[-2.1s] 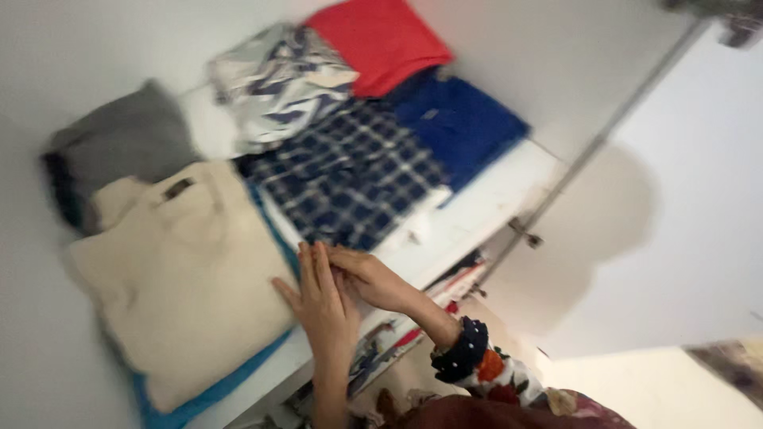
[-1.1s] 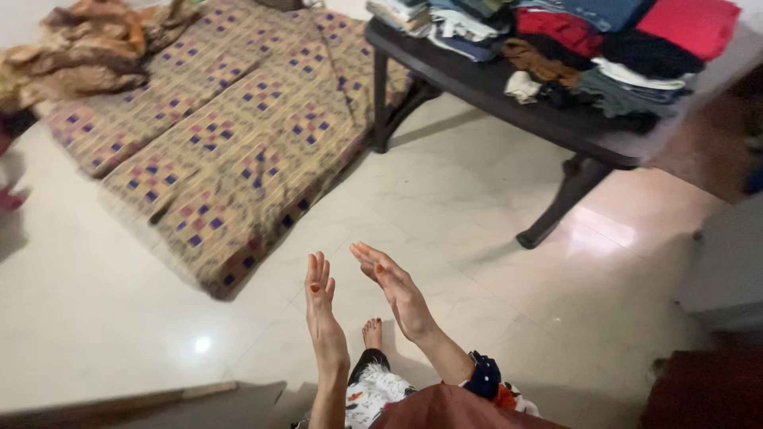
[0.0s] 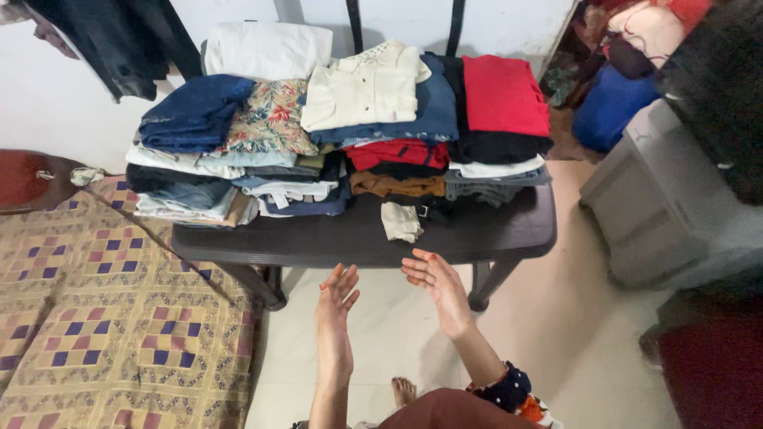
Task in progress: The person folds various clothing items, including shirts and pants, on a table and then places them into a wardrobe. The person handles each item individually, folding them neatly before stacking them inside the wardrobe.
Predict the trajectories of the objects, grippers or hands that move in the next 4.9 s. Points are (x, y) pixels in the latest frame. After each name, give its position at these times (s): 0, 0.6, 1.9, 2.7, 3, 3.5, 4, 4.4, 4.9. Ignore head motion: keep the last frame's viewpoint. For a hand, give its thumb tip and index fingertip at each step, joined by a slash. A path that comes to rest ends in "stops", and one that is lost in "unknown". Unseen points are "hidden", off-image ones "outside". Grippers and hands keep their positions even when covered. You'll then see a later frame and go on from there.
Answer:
cream button-up shirt: (364, 91) (364, 91) (407, 117) (345, 271) (324, 422) outside outside outside hidden
left hand: (321, 287)/(342, 265) (346, 136)/(355, 135) (333, 139)/(348, 150) (329, 333)/(325, 331) outside outside outside outside unknown
right hand: (436, 256)/(415, 252) (461, 117)/(459, 120) (456, 127)/(457, 117) (373, 228)/(356, 210) (338, 342)/(314, 326) outside outside outside unknown

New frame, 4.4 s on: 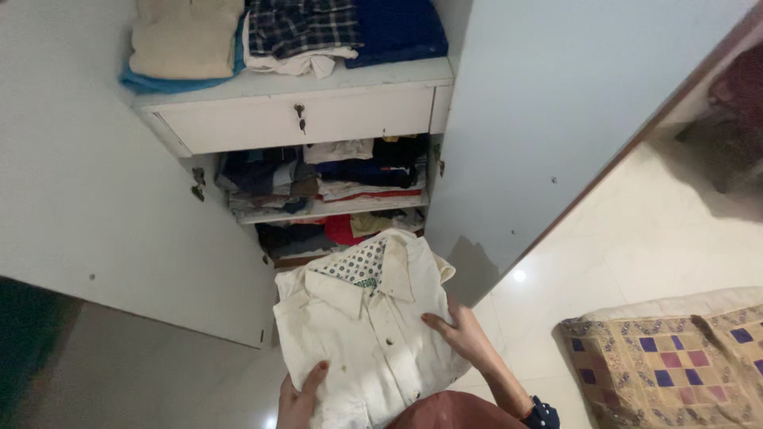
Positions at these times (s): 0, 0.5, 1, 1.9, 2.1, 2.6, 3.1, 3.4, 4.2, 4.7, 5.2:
cream button-up shirt: (367, 330) (351, 89) outside outside outside outside outside hidden hidden hidden hidden
left hand: (323, 364)/(320, 357) (307, 130)/(309, 129) outside outside outside outside (434, 16)/outside (466, 173)/(492, 169) outside outside outside
right hand: (425, 315)/(428, 290) (406, 88)/(418, 74) outside outside outside outside (470, 129)/(491, 132) (484, 280)/(513, 289) outside outside outside

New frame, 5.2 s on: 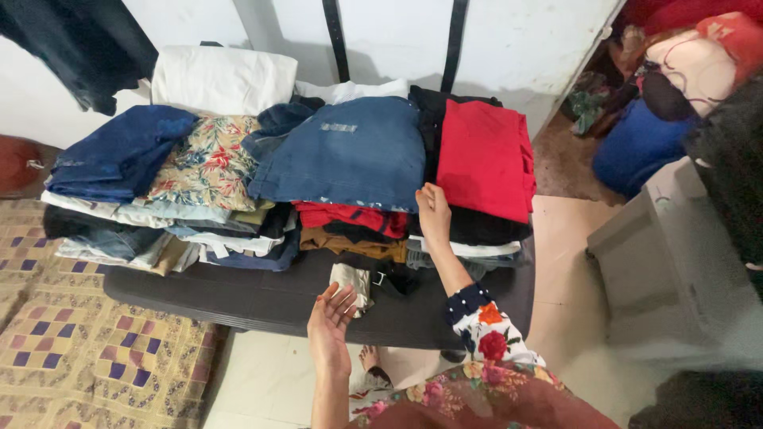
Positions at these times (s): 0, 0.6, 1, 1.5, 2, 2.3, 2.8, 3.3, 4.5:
blue denim garment: (346, 153) (340, 108) (362, 122) (378, 118) (393, 109) (380, 127) (367, 166) (312, 345) outside
left hand: (318, 300)/(336, 285) (301, 160)/(326, 167) (306, 143)/(307, 139) (312, 135)/(304, 132) (343, 138)/(357, 128) (319, 122)/(296, 132) (320, 196)/(285, 171) (298, 425)/outside outside
right hand: (420, 193)/(426, 186) (401, 91)/(396, 97) (408, 146)/(426, 115) (434, 117)/(457, 91) (444, 115)/(458, 80) (438, 115)/(453, 80) (423, 136)/(423, 96) (339, 274)/(304, 241) outside

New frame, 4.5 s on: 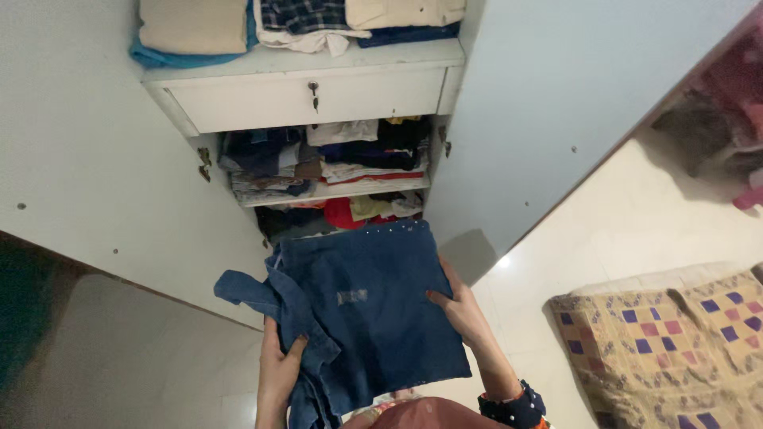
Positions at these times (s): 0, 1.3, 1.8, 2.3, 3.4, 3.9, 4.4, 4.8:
blue denim garment: (358, 312) outside outside outside outside hidden hidden hidden
left hand: (304, 337)/(278, 299) outside outside outside (448, 14)/(457, 7) (564, 238)/(590, 246) outside outside
right hand: (427, 294)/(437, 253) outside outside outside (490, 56)/(506, 59) (578, 294)/(609, 304) outside outside

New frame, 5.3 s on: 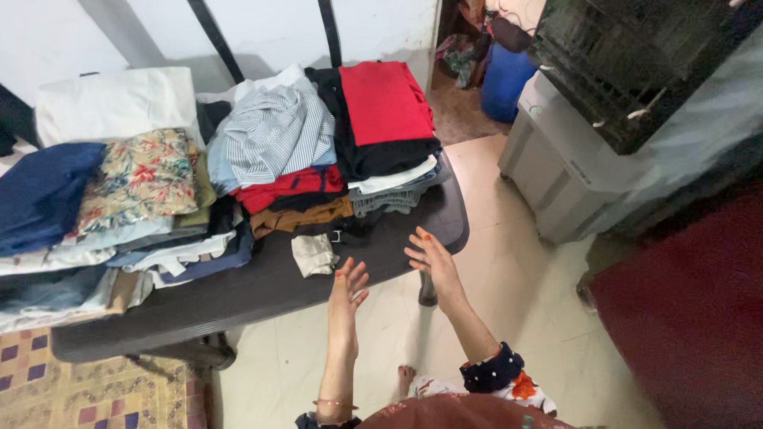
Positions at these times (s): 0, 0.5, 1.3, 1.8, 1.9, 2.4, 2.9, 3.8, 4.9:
folded red and black garments: (384, 105) (384, 105) (384, 105) (400, 19) (403, 15) (382, 46) (381, 42) (433, 67) (618, 246)
left hand: (337, 273)/(350, 258) (387, 211)/(397, 207) (395, 183)/(390, 188) (379, 134)/(371, 140) (384, 119)/(366, 131) (374, 134)/(366, 143) (376, 143)/(368, 148) (412, 170)/(401, 180) (625, 322)/(606, 353)
right hand: (430, 238)/(421, 230) (462, 202)/(453, 200) (421, 145)/(423, 161) (408, 117)/(407, 119) (411, 116)/(408, 118) (403, 89)/(395, 109) (366, 56)/(370, 69) (407, 92)/(401, 106) (487, 244)/(476, 256)

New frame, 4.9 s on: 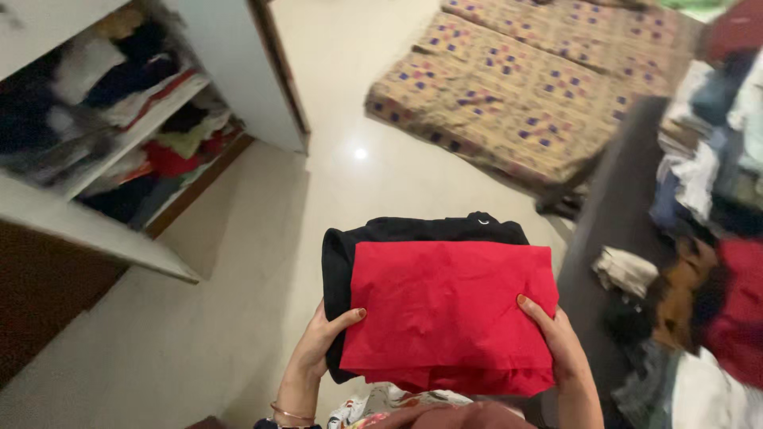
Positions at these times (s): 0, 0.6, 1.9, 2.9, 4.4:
folded red and black garments: (447, 312) (281, 299) outside outside outside
left hand: (359, 311)/(353, 288) (214, 355)/(210, 336) outside outside outside
right hand: (521, 297)/(511, 295) (328, 243)/(330, 244) outside outside outside

